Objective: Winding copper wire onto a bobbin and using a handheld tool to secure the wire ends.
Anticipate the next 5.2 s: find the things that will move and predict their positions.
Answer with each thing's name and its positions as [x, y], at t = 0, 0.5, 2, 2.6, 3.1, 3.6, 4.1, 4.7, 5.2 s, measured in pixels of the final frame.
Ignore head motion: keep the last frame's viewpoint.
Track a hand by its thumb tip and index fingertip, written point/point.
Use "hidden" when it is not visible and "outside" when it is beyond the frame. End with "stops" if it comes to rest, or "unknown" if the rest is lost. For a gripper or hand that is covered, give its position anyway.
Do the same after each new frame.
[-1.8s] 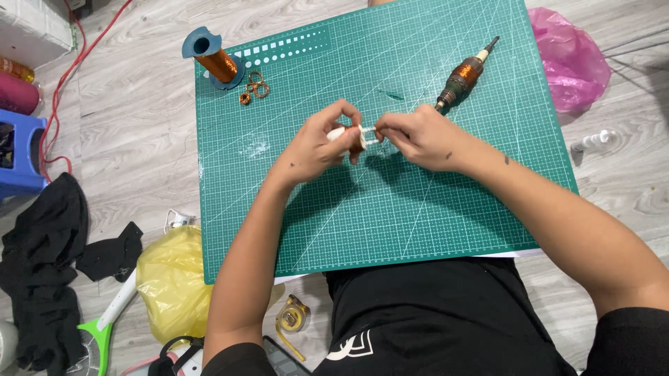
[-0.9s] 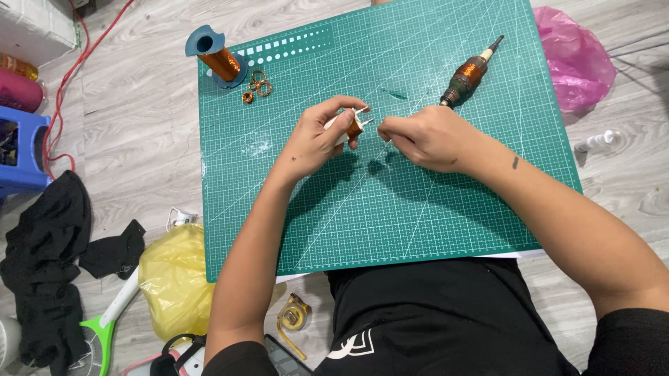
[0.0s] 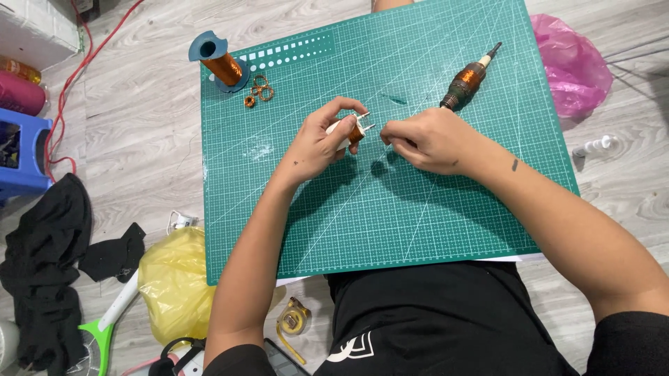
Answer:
white plug adapter wound with copper wire: [348, 131] [348, 131] [351, 133] [359, 142] [353, 135] [362, 145] [359, 138] [357, 137] [362, 138]
left hand: [354, 117]/[369, 113] [356, 117]/[368, 112] [357, 117]/[375, 115] [371, 139]/[387, 136] [365, 132]/[375, 136] [375, 142]/[382, 146] [370, 137]/[378, 138] [366, 130]/[381, 131] [373, 137]/[380, 135]
right hand: [396, 132]/[384, 135] [393, 132]/[381, 130] [386, 132]/[384, 129] [390, 129]/[386, 130] [395, 140]/[394, 141] [395, 124]/[392, 120] [394, 132]/[388, 132] [390, 126]/[384, 126] [392, 125]/[386, 122]

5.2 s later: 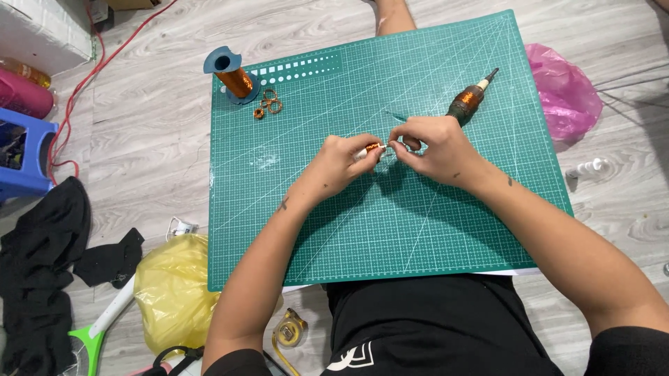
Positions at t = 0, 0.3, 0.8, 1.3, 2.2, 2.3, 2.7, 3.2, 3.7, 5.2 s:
white plug adapter wound with copper wire: [367, 151] [371, 155] [378, 153] [374, 144] [365, 138] [364, 137] [366, 138] [367, 139] [370, 138] [374, 140]
left hand: [377, 150]/[384, 150] [374, 156]/[378, 146] [381, 152]/[388, 128] [376, 145]/[380, 117] [372, 142]/[372, 111] [372, 142]/[372, 111] [375, 143]/[374, 115] [375, 143]/[374, 115] [376, 143]/[377, 116] [376, 137]/[388, 114]
right hand: [396, 140]/[390, 137] [400, 146]/[394, 146] [402, 152]/[396, 154] [397, 141]/[399, 134] [397, 133]/[395, 128] [398, 138]/[392, 132] [396, 137]/[392, 134] [395, 136]/[394, 134] [396, 134]/[392, 132] [397, 145]/[392, 141]

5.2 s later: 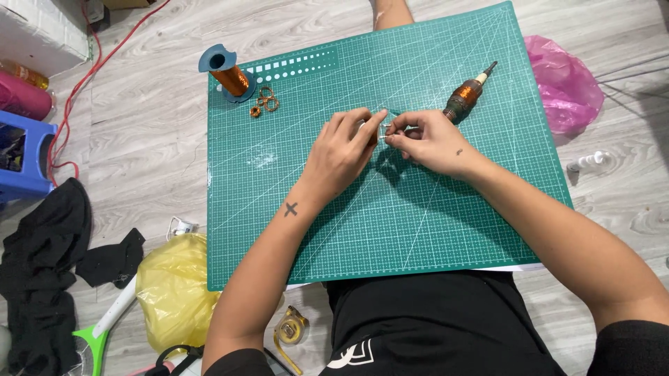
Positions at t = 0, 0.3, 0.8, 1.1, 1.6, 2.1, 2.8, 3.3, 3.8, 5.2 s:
motor armature with copper winding: [465, 96] [465, 96] [465, 96] [465, 96] [465, 96] [464, 101] [427, 110] [392, 117] [394, 117] [392, 124]
left hand: [374, 134]/[385, 110] [374, 141]/[381, 109] [369, 159]/[378, 119] [372, 153]/[373, 111] [509, 375]/[552, 375] outside [390, 141]/[390, 101] [400, 148]/[380, 98] [395, 144]/[382, 99] [375, 131]/[381, 128]
right hand: [395, 142]/[390, 138] [393, 142]/[389, 136] [392, 146]/[390, 127] [400, 131]/[392, 112] [502, 97]/[468, 83] [488, 113]/[454, 87] [430, 128]/[426, 96] [392, 134]/[385, 106] [406, 119]/[383, 116] [394, 139]/[387, 117]

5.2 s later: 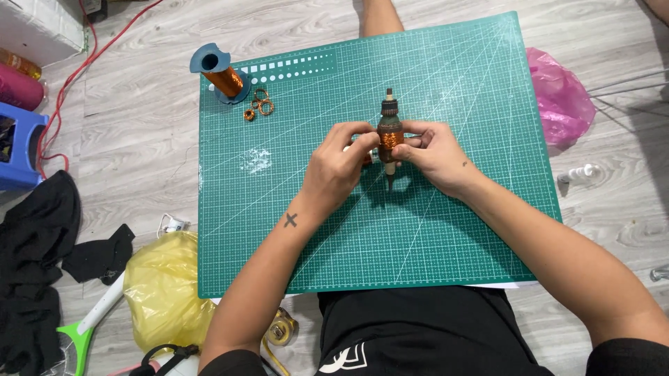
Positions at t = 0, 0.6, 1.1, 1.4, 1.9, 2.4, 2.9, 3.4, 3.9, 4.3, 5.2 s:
motor armature with copper winding: [390, 137] [392, 136] [396, 159] [394, 153] [403, 163] [400, 154] [402, 155] [396, 142] [389, 135] [389, 135] [394, 141]
left hand: [372, 140]/[378, 137] [358, 137]/[364, 134] [390, 169]/[402, 130] [394, 168]/[398, 137] [401, 178]/[406, 151] [397, 170]/[402, 134] [396, 172]/[406, 137] [394, 156]/[395, 128] [389, 150]/[389, 123] [387, 151]/[389, 123] [393, 156]/[395, 129]
right hand: [390, 149]/[383, 125] [405, 130]/[378, 140] [406, 129]/[392, 169] [426, 106]/[406, 146] [419, 152]/[415, 151] [424, 128]/[423, 130] [426, 127]/[422, 129] [421, 136]/[425, 140] [412, 130]/[413, 135] [409, 128]/[407, 136] [417, 120]/[416, 124]

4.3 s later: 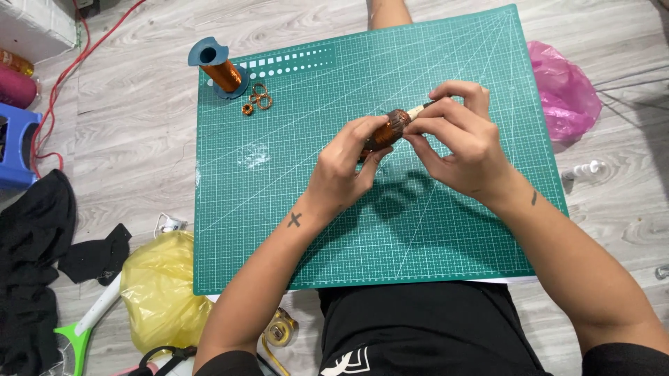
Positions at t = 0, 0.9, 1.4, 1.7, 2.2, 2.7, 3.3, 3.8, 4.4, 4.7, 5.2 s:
motor armature with copper winding: [388, 129] [394, 136] [393, 134] [397, 143] [397, 155] [395, 161] [395, 166] [393, 167] [398, 174] [395, 174] [393, 167]
left hand: [387, 146]/[388, 117] [392, 151]/[395, 123] [389, 148]/[396, 121] [399, 156]/[412, 138] [386, 169]/[390, 138] [385, 172]/[388, 139] [387, 180]/[391, 159] [383, 181]/[391, 151] [386, 184]/[393, 165] [383, 185]/[390, 166] [383, 182]/[399, 153]
right hand: [409, 122]/[407, 130] [417, 113]/[416, 117] [419, 131]/[416, 134] [422, 124]/[409, 120] [412, 139]/[396, 133] [417, 140]/[385, 127] [415, 146]/[404, 151] [410, 150]/[404, 152] [414, 161]/[401, 160] [411, 156]/[404, 157] [417, 164]/[412, 146]

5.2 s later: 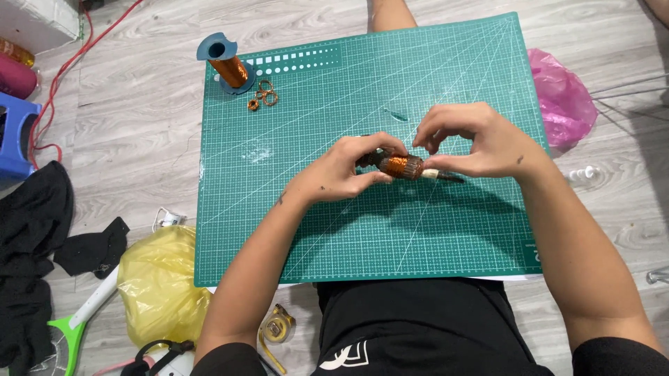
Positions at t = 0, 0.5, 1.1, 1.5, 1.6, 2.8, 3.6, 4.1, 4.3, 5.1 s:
motor armature with copper winding: [399, 165] [398, 166] [397, 164] [395, 164] [395, 165] [397, 176] [397, 189] [397, 194] [399, 193] [407, 203]
left hand: [389, 179]/[405, 151] [386, 178]/[409, 149] [386, 177]/[408, 149] [384, 177]/[409, 147] [384, 177]/[408, 146] [382, 189]/[405, 157] [383, 199]/[399, 181] [389, 207]/[396, 183] [403, 183]/[398, 173] [395, 160]/[403, 167]
right hand: [423, 163]/[418, 145] [426, 152]/[420, 150] [425, 139]/[419, 145] [423, 144]/[418, 153] [423, 145]/[418, 153] [415, 155]/[410, 158] [406, 166]/[409, 164] [405, 154]/[407, 156] [402, 151]/[402, 154] [425, 170]/[421, 166]

